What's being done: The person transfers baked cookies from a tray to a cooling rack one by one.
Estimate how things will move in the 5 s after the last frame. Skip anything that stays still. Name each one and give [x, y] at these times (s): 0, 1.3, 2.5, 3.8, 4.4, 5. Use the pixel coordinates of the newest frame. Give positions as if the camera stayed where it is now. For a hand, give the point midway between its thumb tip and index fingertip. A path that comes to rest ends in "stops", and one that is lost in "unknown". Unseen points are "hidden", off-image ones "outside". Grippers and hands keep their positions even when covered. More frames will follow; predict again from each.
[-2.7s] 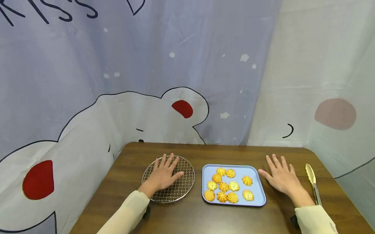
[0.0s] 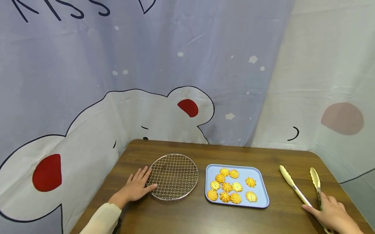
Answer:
metal tongs with cream tips: [309, 194] [312, 192] [298, 186] [279, 193] [276, 191] [275, 190]
right hand: [308, 197] [311, 193] [297, 184] [277, 195] [275, 192] [274, 192]

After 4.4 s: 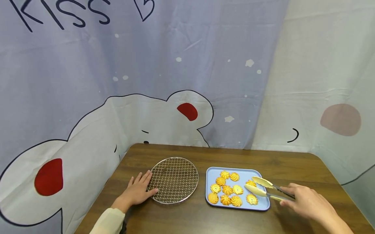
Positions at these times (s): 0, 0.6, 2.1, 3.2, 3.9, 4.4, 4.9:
metal tongs with cream tips: [275, 193] [274, 192] [230, 180] [204, 173] [198, 170] [198, 169] [205, 169]
star-shaped golden cookie: [251, 184] [249, 181] [207, 172] [185, 169] [180, 166] stops
right hand: [275, 194] [274, 194] [231, 180] [205, 174] [196, 170] [196, 170] [205, 170]

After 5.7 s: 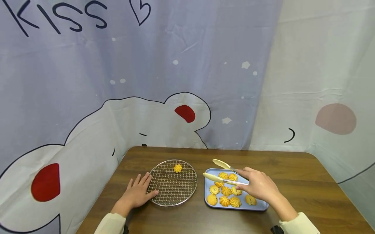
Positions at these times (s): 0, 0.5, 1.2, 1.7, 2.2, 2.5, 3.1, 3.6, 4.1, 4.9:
metal tongs with cream tips: [232, 176] [247, 182] [255, 187] [254, 186] [254, 185] [254, 184] [242, 180] [233, 178] [223, 177] [209, 176]
swirled golden cookie: [233, 177] [233, 177] [233, 177] [233, 177] [234, 177] [233, 175] [222, 172] [213, 171] [203, 172] [191, 173]
right hand: [232, 178] [247, 184] [256, 188] [255, 187] [255, 186] [255, 185] [244, 182] [235, 180] [224, 178] [210, 177]

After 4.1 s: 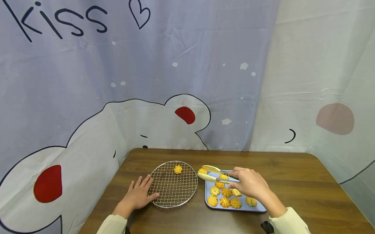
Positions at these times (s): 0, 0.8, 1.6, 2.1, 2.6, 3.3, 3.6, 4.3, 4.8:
metal tongs with cream tips: [223, 177] [209, 177] [206, 176] [209, 175] [223, 176] [242, 181] [250, 187] [272, 204] [280, 209]
swirled golden cookie: [203, 172] [191, 173] [188, 173] stops
right hand: [224, 178] [210, 177] [206, 177] [209, 176] [224, 177] [243, 183] [251, 189] [273, 206] [282, 212]

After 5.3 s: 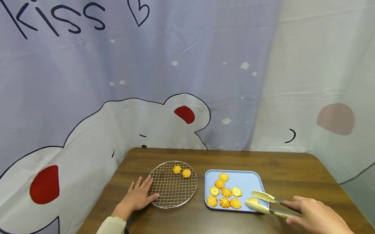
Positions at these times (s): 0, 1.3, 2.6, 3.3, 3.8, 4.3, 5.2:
metal tongs with cream tips: [278, 209] [268, 200] [229, 185] [211, 184] [208, 184] [213, 182] [238, 184]
pale flower-shaped cookie: [253, 201] [245, 192] [209, 181] [192, 182] stops
right hand: [279, 211] [270, 202] [229, 186] [212, 184] [209, 185] [214, 183] [239, 185]

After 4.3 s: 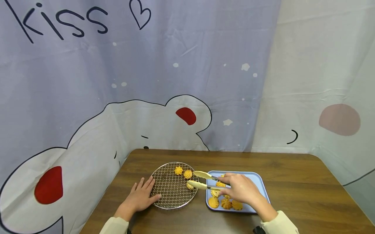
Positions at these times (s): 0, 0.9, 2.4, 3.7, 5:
metal tongs with cream tips: [214, 183] [240, 185] [266, 202] [266, 200] [243, 188]
pale flower-shaped cookie: [237, 193] [237, 193] [237, 193] [238, 190] [217, 181]
right hand: [216, 184] [241, 186] [267, 204] [269, 203] [246, 189]

